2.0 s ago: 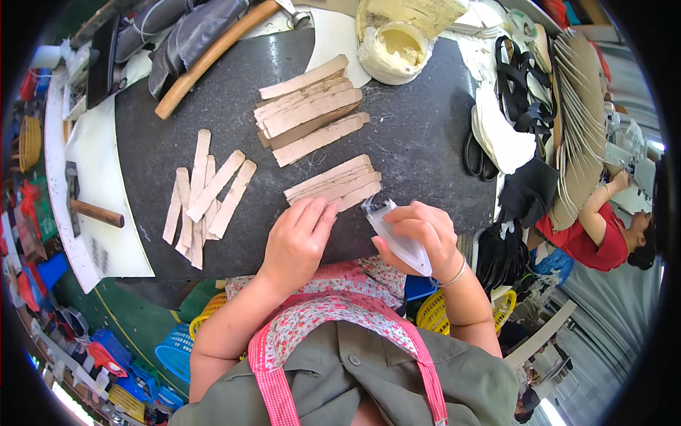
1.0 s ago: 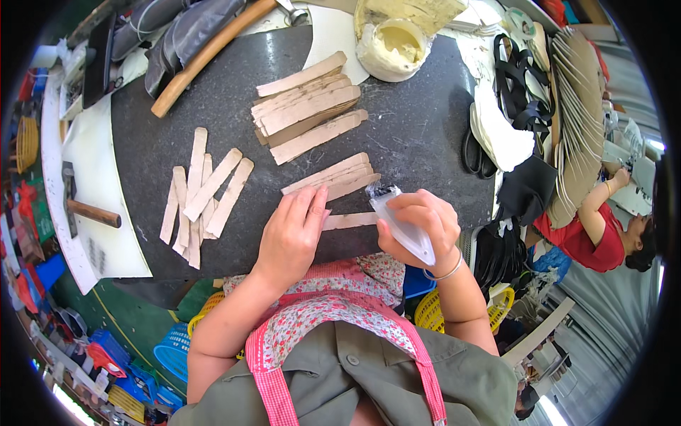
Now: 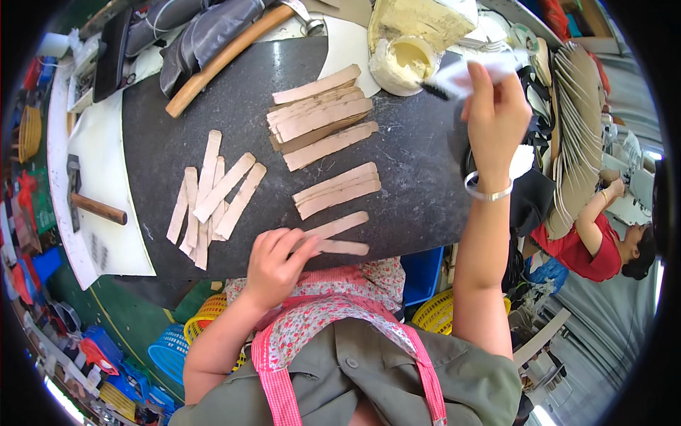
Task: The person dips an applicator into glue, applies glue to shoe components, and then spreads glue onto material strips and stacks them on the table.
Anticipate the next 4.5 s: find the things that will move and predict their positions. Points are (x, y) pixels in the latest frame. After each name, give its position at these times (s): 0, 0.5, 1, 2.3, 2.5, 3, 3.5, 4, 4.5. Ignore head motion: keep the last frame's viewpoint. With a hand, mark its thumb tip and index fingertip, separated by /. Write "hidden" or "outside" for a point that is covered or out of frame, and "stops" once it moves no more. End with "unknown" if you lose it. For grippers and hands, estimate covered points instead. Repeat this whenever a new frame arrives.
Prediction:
white glue brush: (473, 75) (401, 221) (406, 246) (393, 219) (400, 231) (412, 222) (465, 54) (402, 190) (388, 226)
beige material strip: (333, 246) (277, 240) (242, 226) (227, 212) stops
beige material strip: (333, 227) (250, 225) (217, 210) (191, 230) stops
beige material strip: hidden hidden (338, 196) (345, 210) (344, 210) (342, 209) (285, 191) (212, 189) (212, 189)
beige material strip: hidden hidden (345, 185) (345, 191) (346, 191) (341, 192) (273, 179) (204, 171) (204, 171)
left hand: (312, 255)/(315, 239) (266, 246)/(262, 230) (227, 229)/(224, 225) (313, 222)/(323, 208) (313, 220)/(321, 208) (317, 214)/(323, 202) (259, 214)/(257, 198) (318, 210)/(320, 192) (311, 212)/(317, 193)
right hand: (467, 68)/(469, 80) (381, 220)/(402, 211) (381, 238)/(403, 232) (373, 216)/(395, 211) (374, 225)/(395, 218) (375, 209)/(400, 196) (448, 48)/(460, 63) (377, 193)/(402, 181) (368, 225)/(386, 213)

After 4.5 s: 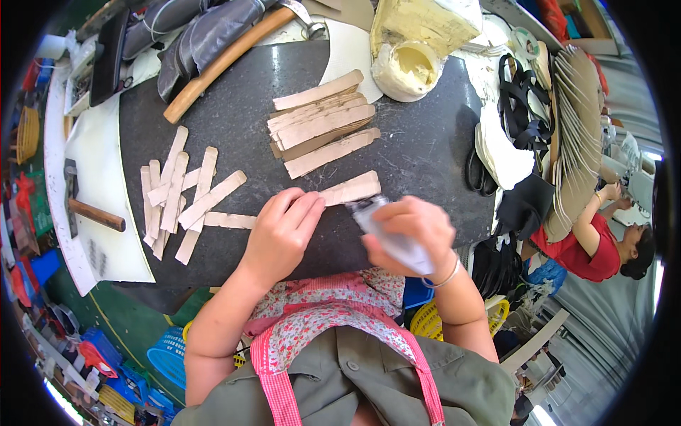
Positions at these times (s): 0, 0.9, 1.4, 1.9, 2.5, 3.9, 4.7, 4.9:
white glue brush: (390, 234) (415, 209) (464, 64) (492, 125) (486, 159) (478, 185) (395, 254) (391, 249)
beige material strip: (346, 194) (342, 215) (231, 196) (211, 204) stops
beige material strip: (346, 183) (341, 191) (218, 175) (208, 196) stops
beige material strip: (332, 152) (332, 152) (332, 152) (342, 149) (343, 179) (355, 180) hidden hidden
left hand: (311, 219)/(317, 200) (316, 207)/(316, 188) (213, 219)/(197, 200) (318, 175)/(325, 157) (315, 155)/(318, 132) (336, 199)/(337, 179) (321, 236)/(333, 218) (320, 236)/(331, 220)
right hand: (369, 232)/(389, 222) (382, 196)/(405, 186) (453, 59)/(463, 72) (482, 120)/(482, 118) (473, 153)/(480, 155) (465, 177)/(469, 176) (374, 253)/(398, 246) (374, 249)/(396, 245)

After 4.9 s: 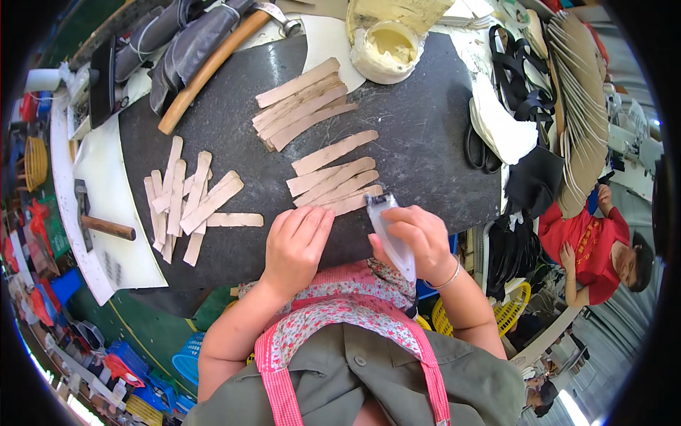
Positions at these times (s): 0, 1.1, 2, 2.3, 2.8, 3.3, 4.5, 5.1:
white glue brush: (390, 235) (457, 44) (354, 250) (419, 235) (391, 228) (383, 244) (463, 52) (398, 205)
beige material strip: (346, 202) (235, 197) (249, 187) stops
beige material strip: hidden (332, 210) (341, 207) (278, 200) (320, 203) (219, 178) stops
beige material strip: hidden hidden hidden (340, 207) (340, 207) (343, 206) (217, 200) (220, 200)
left hand: (322, 228)/(330, 211) (233, 226)/(234, 209) (318, 238)/(323, 213) (269, 231)/(266, 219) (297, 234)/(299, 214) (321, 237)/(329, 214) (217, 218)/(212, 204) (322, 223)/(328, 199)
right hand: (374, 237)/(394, 231) (447, 40)/(457, 53) (342, 257)/(358, 244) (391, 230)/(416, 223) (375, 227)/(392, 220) (369, 246)/(385, 242) (458, 45)/(465, 59) (375, 207)/(395, 192)

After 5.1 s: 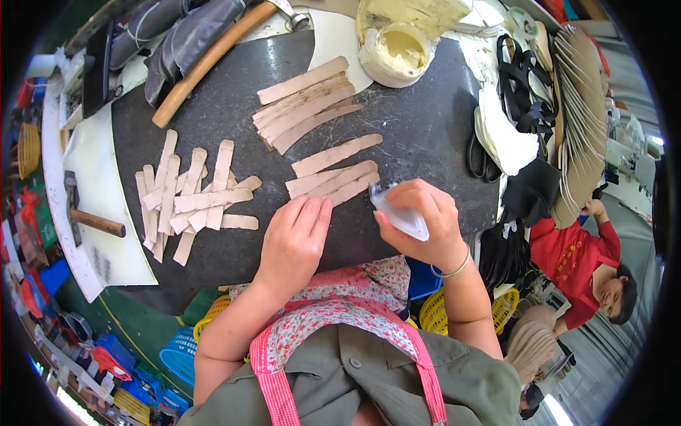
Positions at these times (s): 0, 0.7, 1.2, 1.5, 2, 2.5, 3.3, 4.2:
white glue brush: (399, 212) (469, 84) (466, 89) (398, 193) (368, 233) (390, 209) (416, 179) (432, 157)
beige material strip: (346, 191) (244, 166) (191, 181) stops
beige material strip: (340, 179) (340, 179) (338, 179) (340, 181) (340, 186) (186, 152) (183, 162) (183, 162)
beige material strip: hidden (314, 181) (314, 181) (314, 181) (314, 181) (314, 181) (339, 179) (341, 180)
left hand: (318, 226)/(326, 202) (219, 208)/(216, 189) (313, 215)/(315, 193) (314, 211)/(322, 191) (313, 218)/(317, 193) (205, 212)/(201, 188) (314, 206)/(322, 180) (318, 198)/(324, 181)
right hand: (375, 213)/(397, 200) (434, 80)/(453, 77) (452, 90)/(455, 97) (376, 196)/(399, 180) (352, 233)/(371, 222) (373, 205)/(389, 198) (383, 172)/(408, 165) (397, 142)/(420, 136)

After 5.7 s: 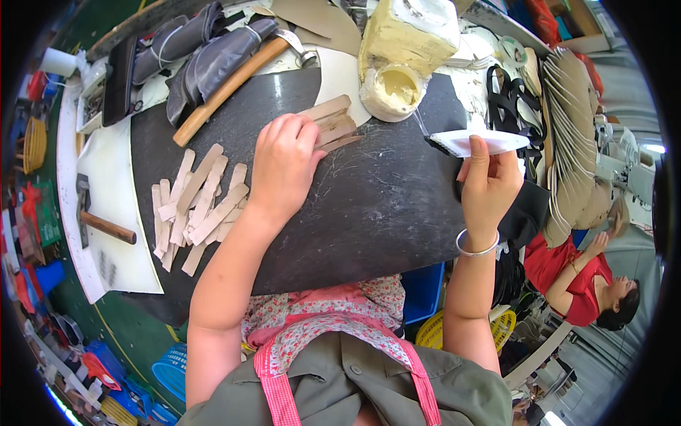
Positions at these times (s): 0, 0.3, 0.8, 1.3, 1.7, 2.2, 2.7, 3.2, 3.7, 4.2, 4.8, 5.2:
white glue brush: (477, 143) (477, 148) (481, 159) (449, 184) (392, 230) (366, 247) (392, 207) (395, 212) (380, 226) (377, 232) (454, 92) (413, 203)
beige material strip: hidden hidden (347, 196) (350, 204) (347, 203) (346, 205) (338, 206) (199, 179) (191, 183) (191, 183) hidden hidden
bundle of beige strips: (328, 129) (331, 130) (347, 179) (339, 184) (331, 186) (331, 186) (331, 186) (331, 186) (336, 188) (336, 187) (337, 186) (342, 184)
left hand: (321, 151)/(313, 137) (315, 152)/(312, 146) (333, 193)/(329, 177) (330, 217)/(338, 195) (323, 223)/(333, 202) (313, 227)/(324, 205) (312, 240)/(322, 215) (202, 219)/(203, 204) (312, 221)/(320, 197) (307, 221)/(317, 202) (251, 216)/(244, 206) (317, 205)/(321, 185)
right hand: (473, 135)/(471, 137) (472, 142)/(469, 143) (475, 153)/(474, 152) (443, 183)/(445, 179) (372, 229)/(395, 219) (349, 250)/(369, 238) (371, 204)/(392, 197) (372, 207)/(395, 201) (362, 226)/(379, 217) (349, 226)/(374, 212) (448, 87)/(454, 96) (386, 201)/(409, 189)

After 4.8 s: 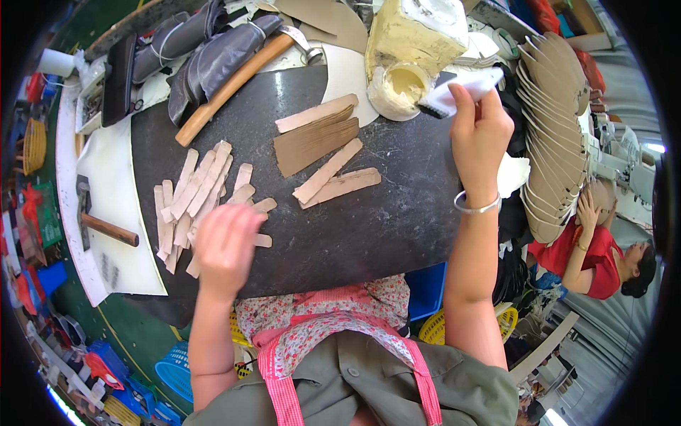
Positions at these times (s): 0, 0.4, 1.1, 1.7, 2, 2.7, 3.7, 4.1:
white glue brush: (461, 91) (420, 203) (409, 221) (358, 222) (464, 133) (412, 190) (391, 176) (375, 194)
beige material strip: hidden hidden (345, 201) (335, 202) (348, 205) (207, 199) (197, 209) (197, 209)
left hand: (255, 217)/(248, 207) (322, 205)/(326, 185) (308, 220)/(322, 192) (311, 220)/(322, 197) (313, 217)/(322, 198) (219, 231)/(215, 213) (312, 212)/(320, 188) (315, 210)/(320, 189)
right hand: (455, 86)/(461, 95) (393, 201)/(416, 189) (378, 218)/(401, 206) (344, 226)/(362, 216) (433, 127)/(438, 128) (389, 185)/(409, 173) (364, 177)/(383, 162) (354, 196)/(369, 183)

